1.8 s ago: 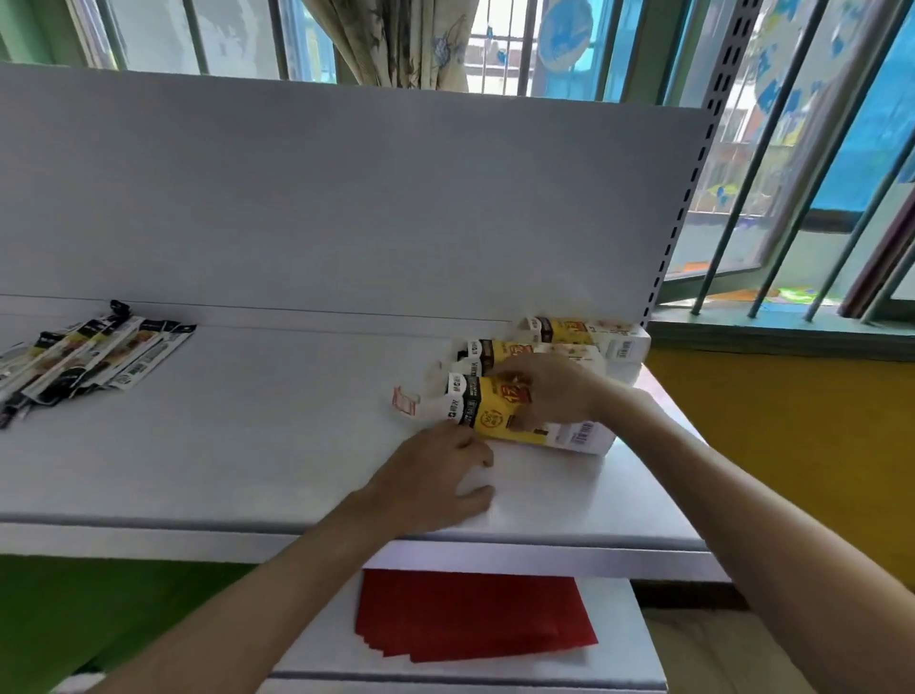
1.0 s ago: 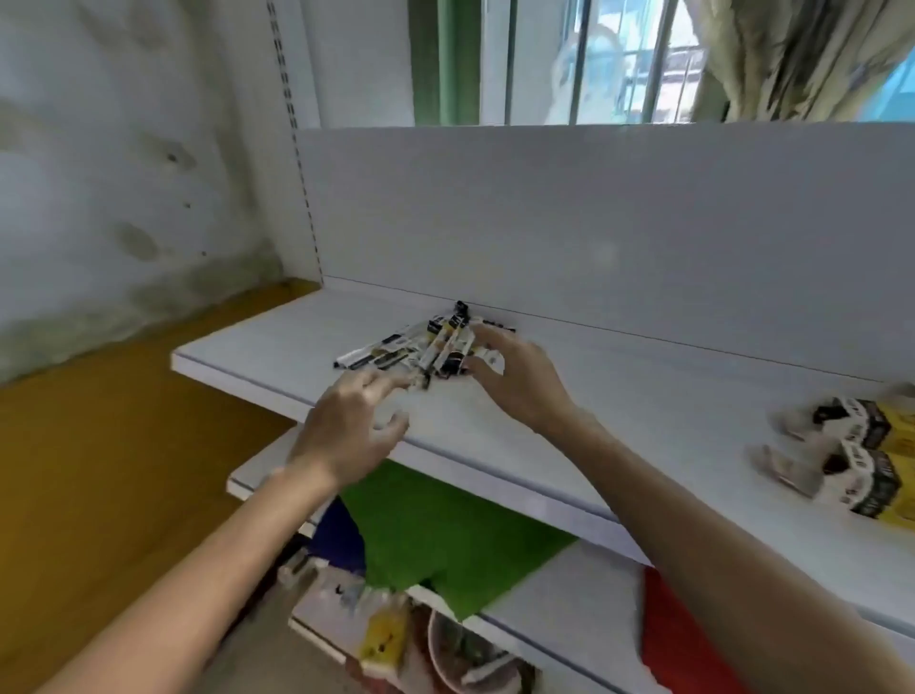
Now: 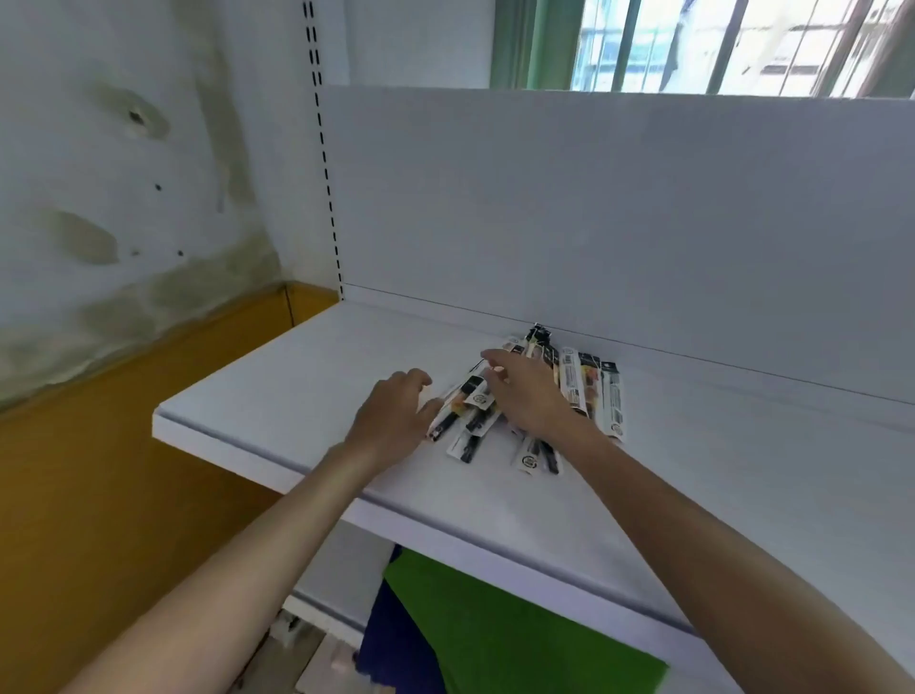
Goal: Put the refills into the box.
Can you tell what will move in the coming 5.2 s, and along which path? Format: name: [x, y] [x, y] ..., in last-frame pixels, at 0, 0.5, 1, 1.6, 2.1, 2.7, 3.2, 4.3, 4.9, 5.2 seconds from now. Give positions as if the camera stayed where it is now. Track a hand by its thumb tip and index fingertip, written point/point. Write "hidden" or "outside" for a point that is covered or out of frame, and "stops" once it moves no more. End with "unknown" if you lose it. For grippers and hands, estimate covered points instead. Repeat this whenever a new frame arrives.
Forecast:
bunch of packaged pen refills: [457, 402] [438, 385] [434, 368] [427, 335] [565, 363] outside outside hidden outside outside
left hand: [437, 395]/[428, 378] [410, 373]/[413, 383] [420, 391]/[402, 378] [409, 342]/[423, 349] [549, 415]/[565, 415] outside outside outside outside outside
right hand: [489, 368]/[482, 350] [458, 364]/[485, 373] [467, 368]/[472, 377] [421, 312]/[415, 340] [548, 312]/[538, 336] outside outside outside outside outside

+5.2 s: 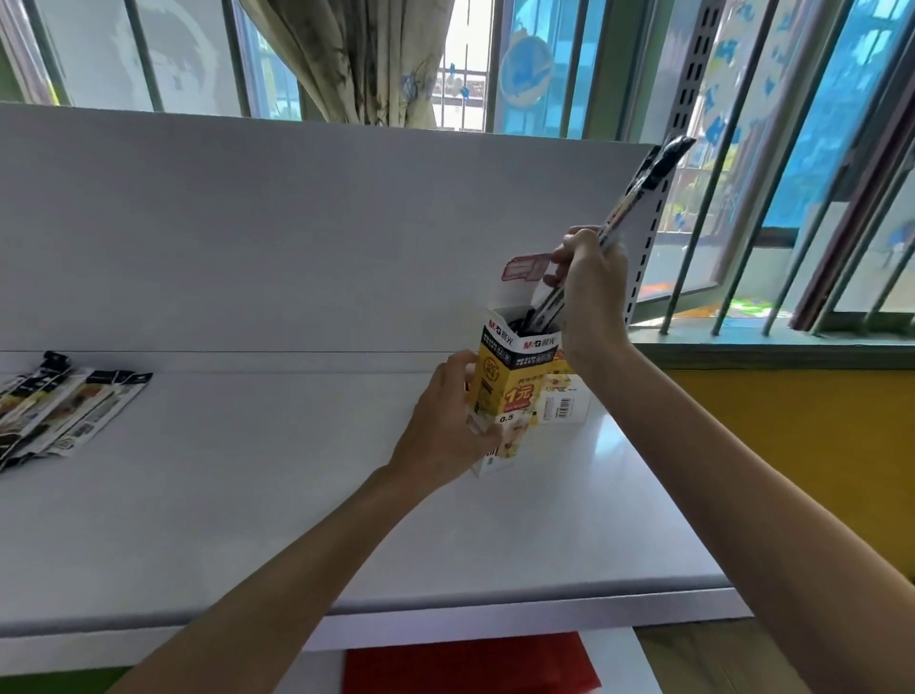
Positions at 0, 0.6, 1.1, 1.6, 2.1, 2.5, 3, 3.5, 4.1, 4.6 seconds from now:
yellow and white refill box: [509, 393] [502, 402] [500, 403] [503, 396] [514, 442] [546, 443] stops
bunch of packaged pen refills: [603, 238] [523, 275] hidden hidden hidden hidden hidden hidden hidden hidden
left hand: [510, 426]/[483, 356] [504, 428]/[482, 357] [507, 425]/[483, 363] [517, 420]/[483, 372] [464, 486]/[462, 475] [162, 486]/[164, 446] outside outside outside outside
right hand: [575, 239]/[572, 234] [492, 242]/[520, 232] [484, 300]/[487, 303] [479, 360]/[530, 289] [501, 461]/[480, 424] [217, 403]/[231, 347] outside outside outside outside

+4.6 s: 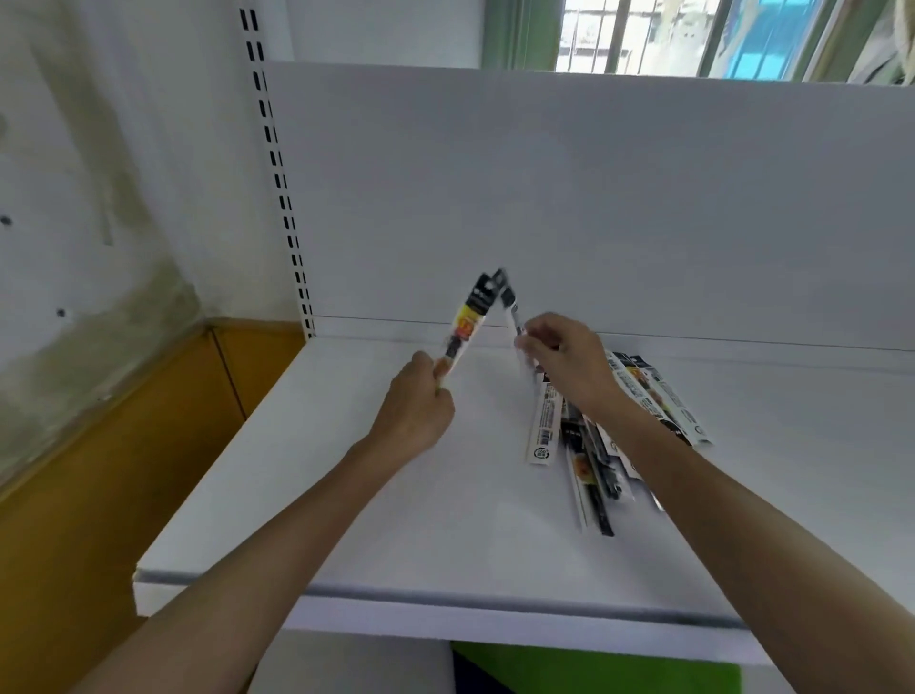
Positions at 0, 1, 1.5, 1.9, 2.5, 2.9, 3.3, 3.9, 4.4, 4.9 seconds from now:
bunch of packaged pen refills: [460, 336] [501, 348] [889, 364] outside outside outside outside outside outside outside
left hand: [443, 384]/[435, 382] [508, 392]/[508, 386] [813, 451]/[788, 438] outside outside outside outside outside outside outside
right hand: [518, 337]/[519, 339] [521, 340]/[504, 358] [842, 340]/[842, 355] outside outside outside outside outside outside outside

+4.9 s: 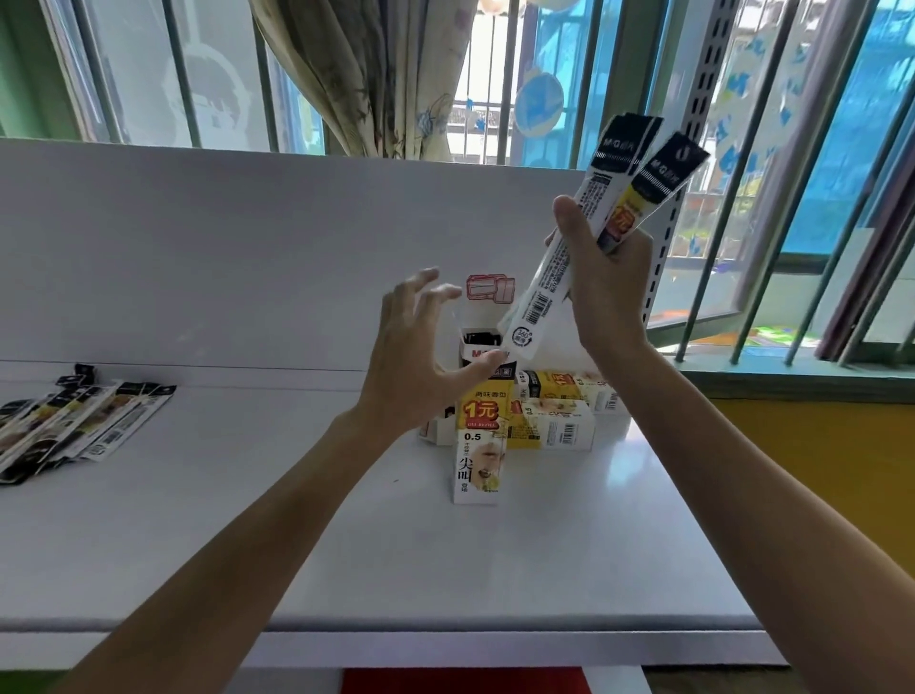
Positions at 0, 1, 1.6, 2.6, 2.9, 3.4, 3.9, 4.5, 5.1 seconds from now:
yellow and white refill box: [482, 422] [482, 422] [468, 392] [476, 412] [471, 406] [476, 412] [474, 414] [491, 416] [493, 437]
bunch of packaged pen refills: [588, 232] [574, 205] [564, 242] [561, 216] [557, 220] [531, 247] [496, 306] hidden hidden
left hand: [511, 351]/[464, 292] [481, 343]/[456, 300] [488, 404]/[441, 345] [496, 384]/[484, 349] [484, 381]/[486, 321] [485, 383]/[491, 338] [485, 383]/[494, 331] [505, 415]/[475, 351] [486, 402]/[481, 418]
right hand: [558, 199]/[561, 233] [526, 228]/[531, 236] [530, 258]/[531, 270] [510, 250]/[517, 257] [513, 250]/[514, 262] [500, 286]/[497, 285] [488, 286]/[487, 270] [505, 342]/[489, 340] [483, 473]/[479, 411]

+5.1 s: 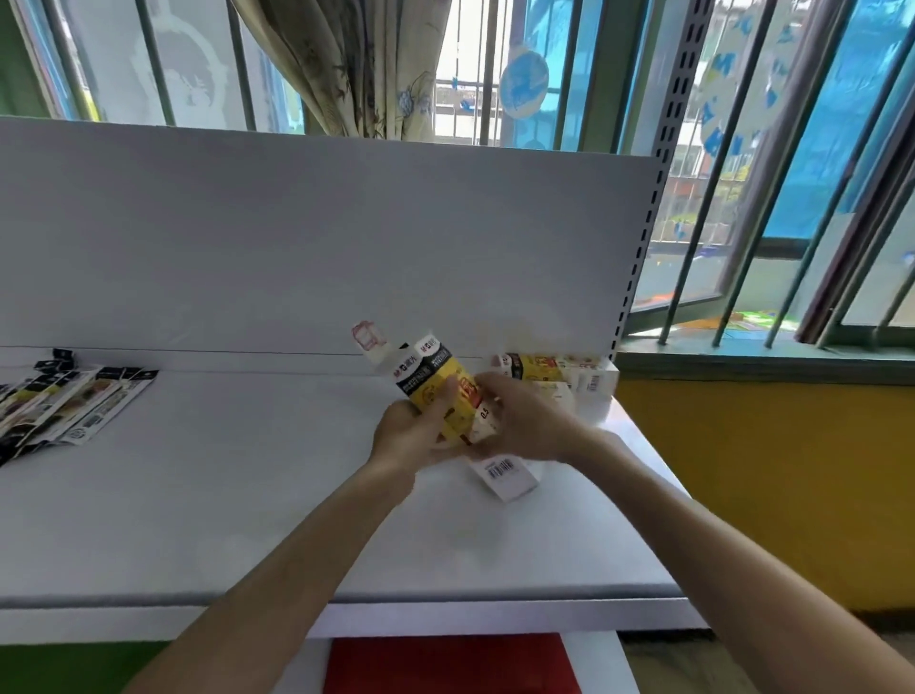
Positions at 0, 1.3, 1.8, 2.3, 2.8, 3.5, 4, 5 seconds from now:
yellow and white refill box: [463, 415] hidden hidden hidden hidden hidden [597, 446] [597, 446]
bunch of packaged pen refills: hidden outside outside outside outside outside outside [24, 450]
left hand: [463, 383]/[460, 399] outside outside outside outside outside outside [2, 420]/outside
right hand: [461, 453]/[458, 392] outside outside outside outside outside outside [16, 413]/[29, 395]

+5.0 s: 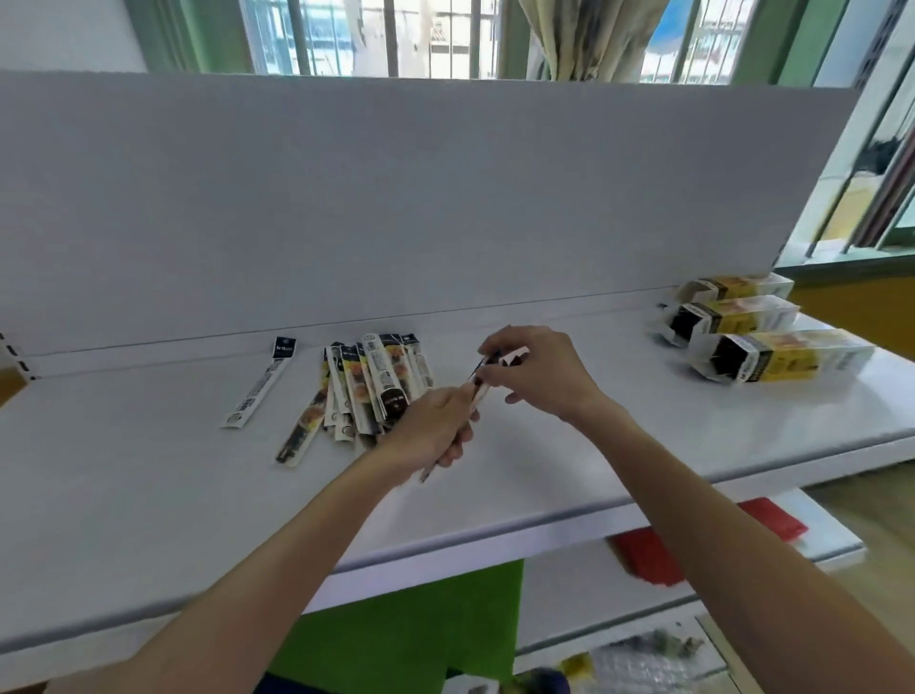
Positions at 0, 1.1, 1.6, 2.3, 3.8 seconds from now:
yellow and white refill box: [791, 356] [791, 356] [791, 356] [791, 356] [695, 368]
bunch of packaged pen refills: [465, 403] [625, 433] [662, 442] [712, 356] [745, 316]
left hand: [473, 375]/[478, 418] [653, 431]/[651, 462] [694, 424]/[698, 463] [724, 368]/[719, 391] [742, 349]/[701, 342]
right hand: [481, 368]/[476, 352] [685, 374]/[689, 360] [706, 386]/[721, 378] [752, 307]/[733, 315] [746, 318]/[767, 333]

